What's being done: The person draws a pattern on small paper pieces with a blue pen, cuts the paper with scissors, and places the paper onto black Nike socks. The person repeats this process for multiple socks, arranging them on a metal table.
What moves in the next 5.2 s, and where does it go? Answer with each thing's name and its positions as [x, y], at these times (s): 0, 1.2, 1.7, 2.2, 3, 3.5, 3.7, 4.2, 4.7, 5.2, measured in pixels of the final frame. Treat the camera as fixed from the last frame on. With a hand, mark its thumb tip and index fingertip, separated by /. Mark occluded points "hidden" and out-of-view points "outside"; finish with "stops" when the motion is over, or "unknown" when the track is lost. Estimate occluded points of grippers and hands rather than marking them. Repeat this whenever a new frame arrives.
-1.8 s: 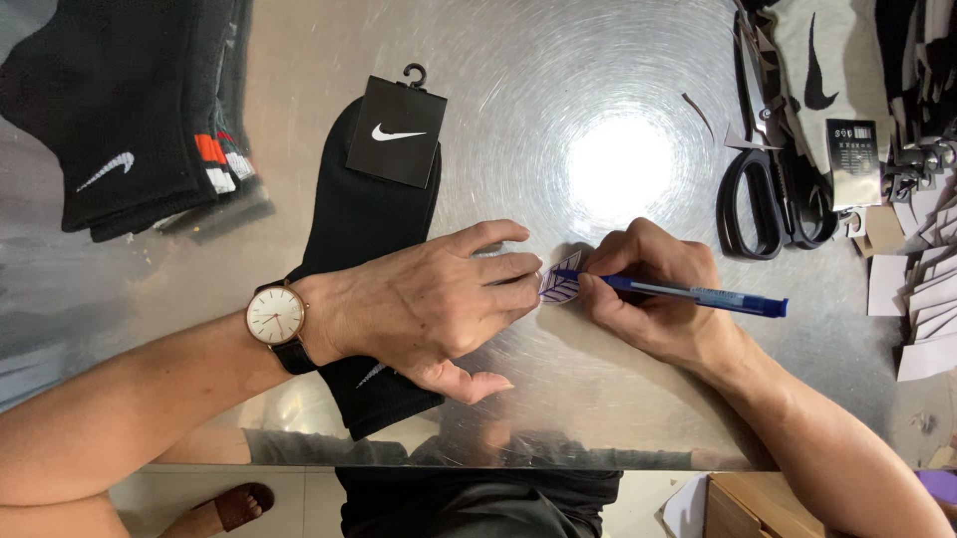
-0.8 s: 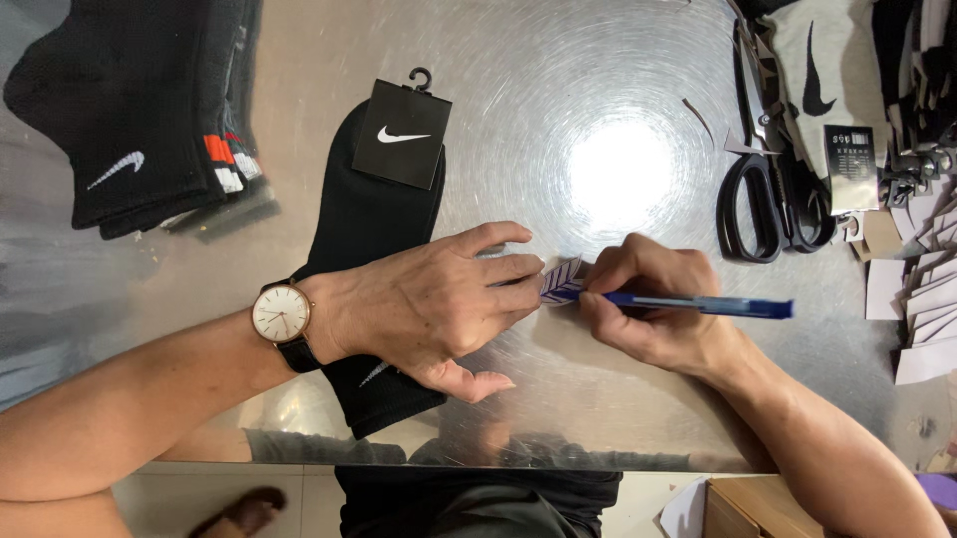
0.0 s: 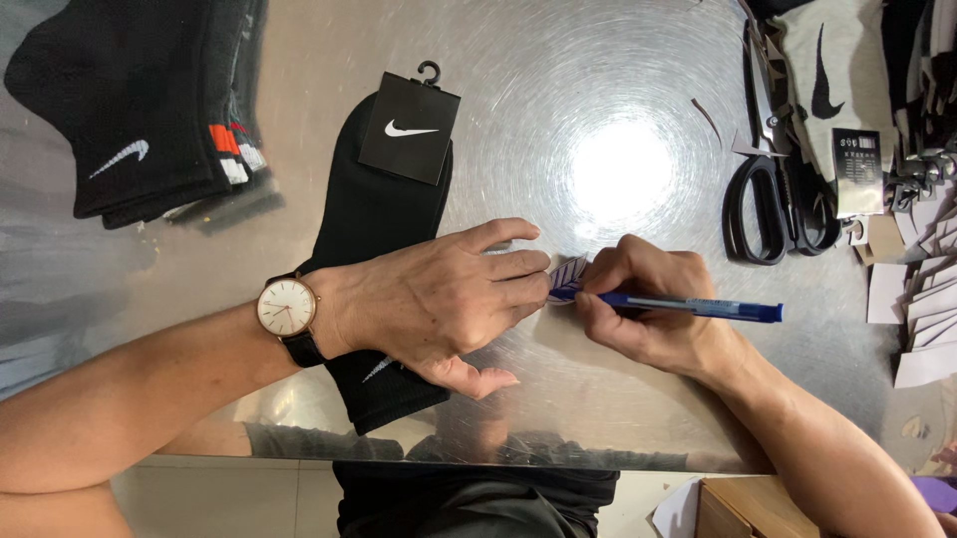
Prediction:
blue ballpoint pen: [665, 303] [752, 259] [709, 270] [691, 281] [694, 286] [699, 282] [698, 283] [702, 274] [704, 273] [720, 278]
left hand: [507, 384]/[513, 305] [512, 379]/[541, 303] [502, 396]/[558, 318] [503, 395]/[539, 323] [498, 393]/[534, 322] [498, 396]/[534, 325] [498, 393]/[534, 322] [496, 392]/[532, 322] [494, 388]/[532, 322] [499, 387]/[557, 310]
right hand: [580, 300]/[601, 293] [660, 248]/[677, 248] [624, 273]/[634, 265] [607, 283]/[625, 278] [607, 275]/[629, 268] [612, 266]/[636, 262] [614, 266]/[636, 262] [617, 261]/[642, 260] [621, 269]/[639, 267] [628, 276]/[646, 277]

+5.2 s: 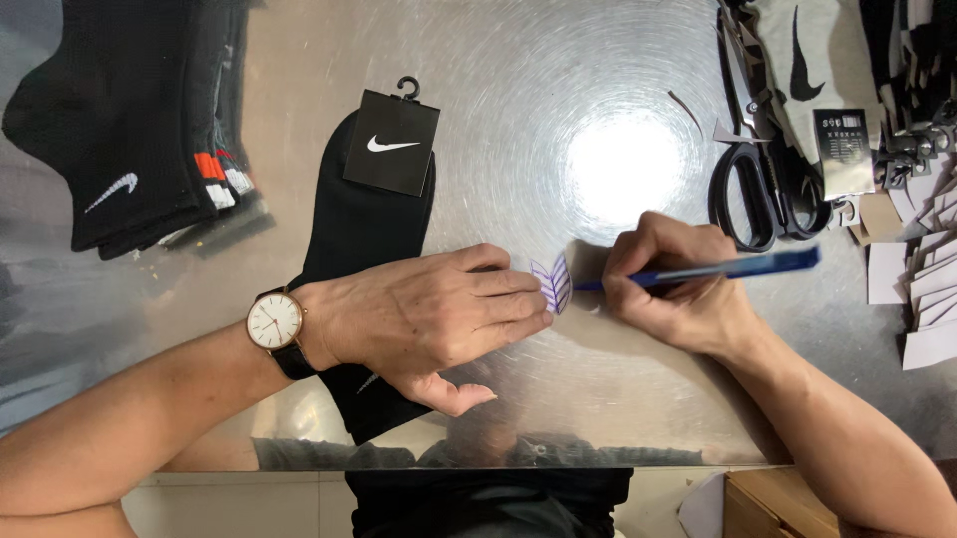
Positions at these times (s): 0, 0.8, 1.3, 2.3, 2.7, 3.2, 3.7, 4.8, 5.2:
blue ballpoint pen: [698, 273] [687, 268] [686, 284] [676, 302] [666, 309] [666, 306] [664, 314] [719, 276] [672, 295]
small paper piece with blue leaf pattern: [552, 284] [551, 265] [552, 267] [566, 284] [562, 286] [564, 287] [563, 286] [575, 286] [567, 278]
left hand: [484, 394]/[537, 315] [490, 395]/[530, 308] [490, 393]/[530, 307] [486, 405]/[528, 308] [490, 394]/[531, 304] [486, 394]/[527, 309] [488, 396]/[529, 310] [482, 399]/[532, 309] [500, 423]/[542, 312]
right hand: [608, 277]/[627, 276] [604, 270]/[621, 266] [601, 285]/[620, 285] [589, 308]/[609, 298] [583, 315]/[600, 305] [577, 314]/[598, 298] [574, 309]/[599, 294] [627, 272]/[645, 268] [588, 296]/[607, 285]

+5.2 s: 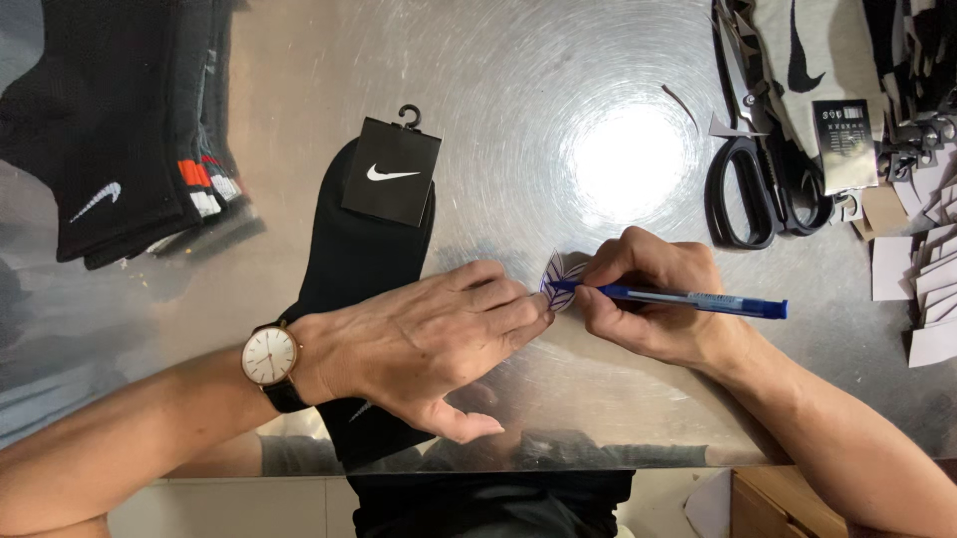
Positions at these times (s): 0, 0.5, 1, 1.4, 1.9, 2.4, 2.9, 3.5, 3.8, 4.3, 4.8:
blue ballpoint pen: [668, 297] [665, 291] [664, 294] [666, 290] [666, 285] [668, 281] [672, 271] [672, 269] [677, 270] [680, 278] [681, 280]
right hand: [583, 298]/[602, 288] [577, 289]/[598, 278] [576, 292]/[600, 281] [580, 283]/[603, 272] [582, 274]/[606, 266] [583, 268]/[607, 262] [589, 262]/[611, 257] [585, 264]/[609, 256] [592, 266]/[612, 261] [592, 276]/[613, 273] [595, 281]/[615, 276]

